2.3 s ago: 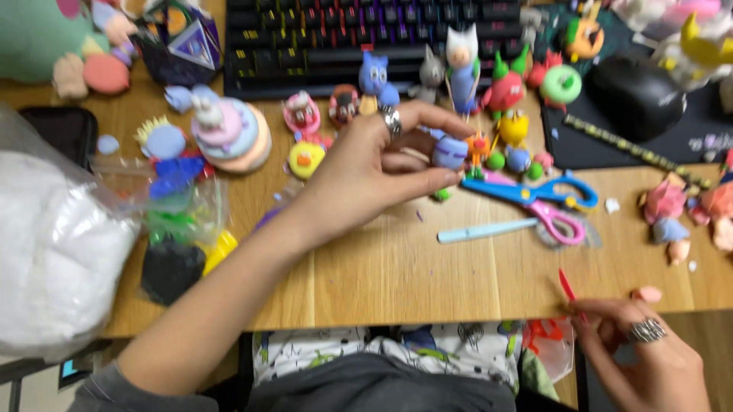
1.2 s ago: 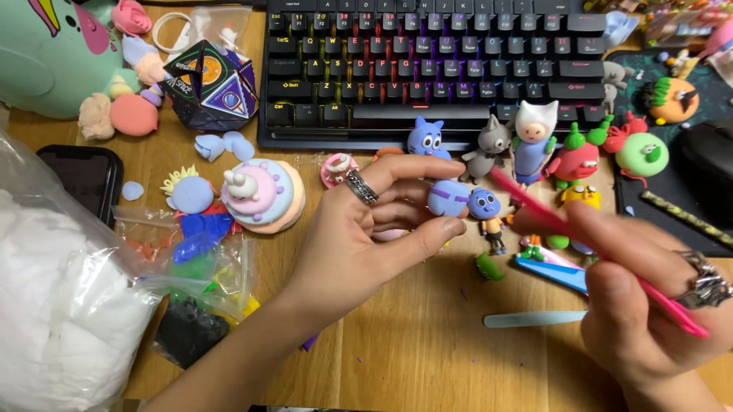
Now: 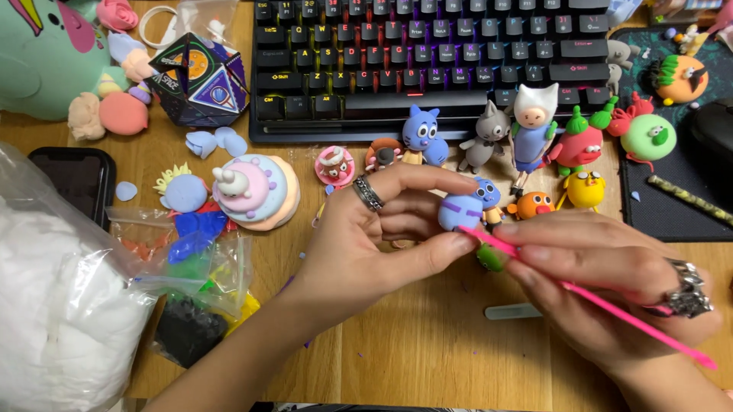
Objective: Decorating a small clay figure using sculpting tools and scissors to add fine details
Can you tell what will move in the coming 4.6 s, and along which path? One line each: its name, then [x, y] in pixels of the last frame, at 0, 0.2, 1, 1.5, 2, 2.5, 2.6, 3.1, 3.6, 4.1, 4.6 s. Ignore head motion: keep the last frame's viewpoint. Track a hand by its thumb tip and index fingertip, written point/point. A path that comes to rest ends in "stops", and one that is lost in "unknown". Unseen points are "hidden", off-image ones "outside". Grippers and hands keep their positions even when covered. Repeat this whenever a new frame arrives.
pink plastic sculpting knife: [584, 294] [593, 296] [583, 298] [581, 298] [580, 300] [606, 273] [606, 275] [601, 277] [604, 284] [588, 300] [582, 307]
right hand: [519, 267]/[513, 257] [527, 262]/[541, 253] [514, 263]/[533, 264] [510, 265]/[527, 266] [513, 267]/[532, 265] [541, 248]/[547, 245] [537, 248]/[542, 249] [530, 249]/[527, 249] [540, 255]/[545, 253] [517, 266]/[532, 263] [522, 273]/[538, 267]

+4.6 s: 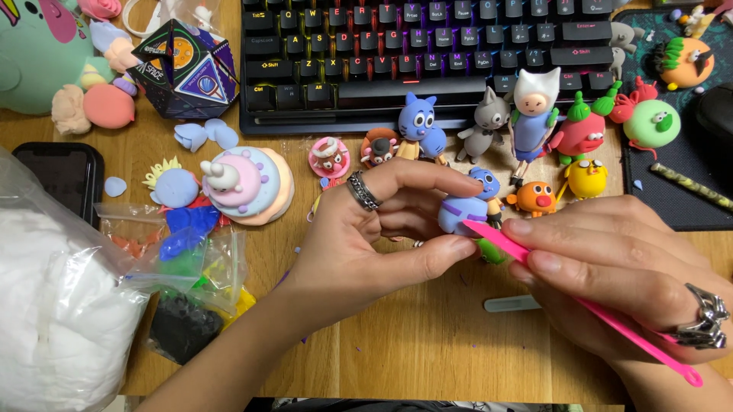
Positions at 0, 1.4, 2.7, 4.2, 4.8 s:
light blue clay figure body with purple stripe: [462, 214] [461, 217] [461, 214] [428, 340] [424, 323]
pink plastic sculpting knife: [583, 301] [585, 304] [584, 206] [617, 366] [607, 372]
left hand: [468, 249]/[473, 195] [468, 252]/[471, 198] [466, 248]/[471, 198] [438, 386]/[427, 339] [423, 386]/[419, 343]
right hand: [521, 266]/[538, 260] [524, 274]/[544, 261] [532, 212]/[558, 207] [631, 371]/[603, 362] outside/[483, 380]

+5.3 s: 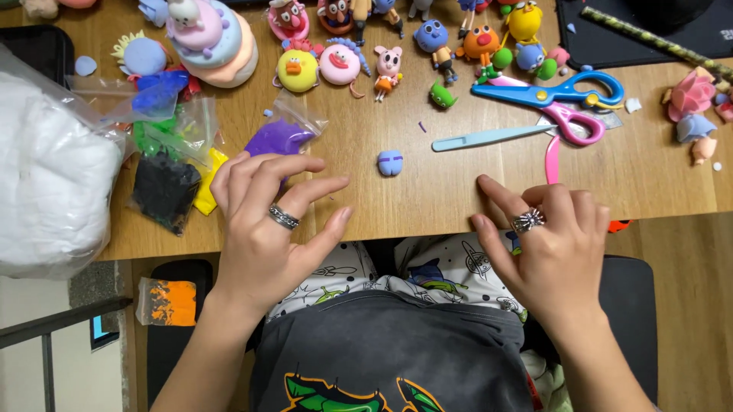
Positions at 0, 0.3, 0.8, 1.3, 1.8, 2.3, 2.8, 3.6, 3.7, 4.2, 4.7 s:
tiny bit of purple clay: [332, 198] [332, 198] [332, 198] [332, 198] [332, 198] [332, 198] hidden hidden hidden hidden [443, 55]
left hand: [348, 205]/[342, 183] [289, 201]/[315, 189] [283, 210]/[303, 198] [282, 213]/[300, 196] [278, 217]/[295, 203] [278, 219]/[290, 205] [366, 171]/[375, 142] outside outside/[418, 8] [406, 13]/[415, 10] [422, 15]/[423, 10]
right hand: [475, 212]/[487, 179] [471, 207]/[532, 222] [360, 214]/[358, 203] [353, 230]/[343, 193] [341, 236]/[340, 197] [324, 212]/[320, 202] [405, 126]/[404, 137] outside/[454, 13] [472, 6]/[456, 24] [457, 25]/[447, 26] [443, 32]/[442, 22]

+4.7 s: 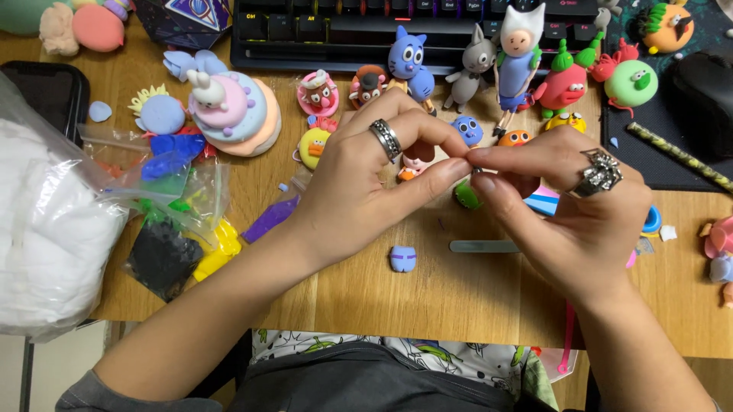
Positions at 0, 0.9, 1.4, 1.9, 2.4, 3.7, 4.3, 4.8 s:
tiny bit of purple clay: [474, 167] [475, 169] [475, 170] [477, 167] hidden hidden [482, 189] [484, 201]
left hand: [462, 166]/[463, 155] [454, 161]/[454, 150] [463, 176]/[472, 169] [456, 169]/[475, 163] [460, 175]/[485, 161] [454, 167]/[468, 154] [457, 176]/[472, 164] [468, 199]/[480, 179]
right hand: [480, 167]/[481, 159] [505, 163]/[507, 137] [495, 165]/[497, 156] [493, 170]/[497, 155] [517, 144]/[513, 150] [488, 167]/[486, 168] [501, 190]/[479, 182] [496, 209]/[482, 195]

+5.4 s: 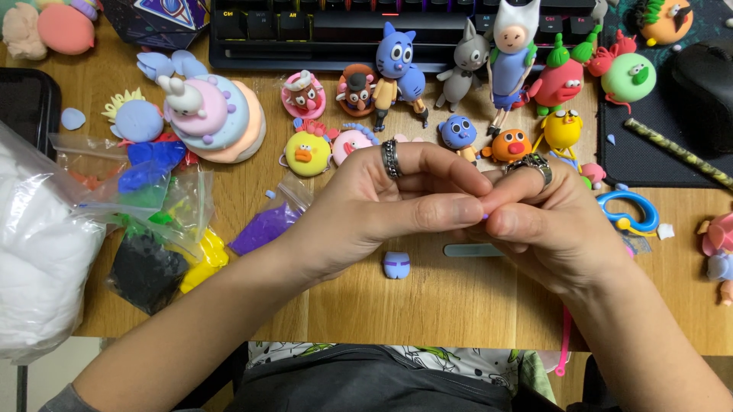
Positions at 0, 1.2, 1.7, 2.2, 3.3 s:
tiny bit of purple clay: [486, 215] [494, 174] [485, 176] [476, 179] [480, 209]
left hand: [472, 214]/[483, 190] [433, 147]/[455, 152] [444, 164]/[461, 151] [449, 176]/[471, 162] [465, 203]/[473, 184]
right hand: [497, 221]/[479, 209] [501, 186]/[490, 178] [489, 185]/[485, 183] [503, 186]/[470, 176] [493, 211]/[475, 204]

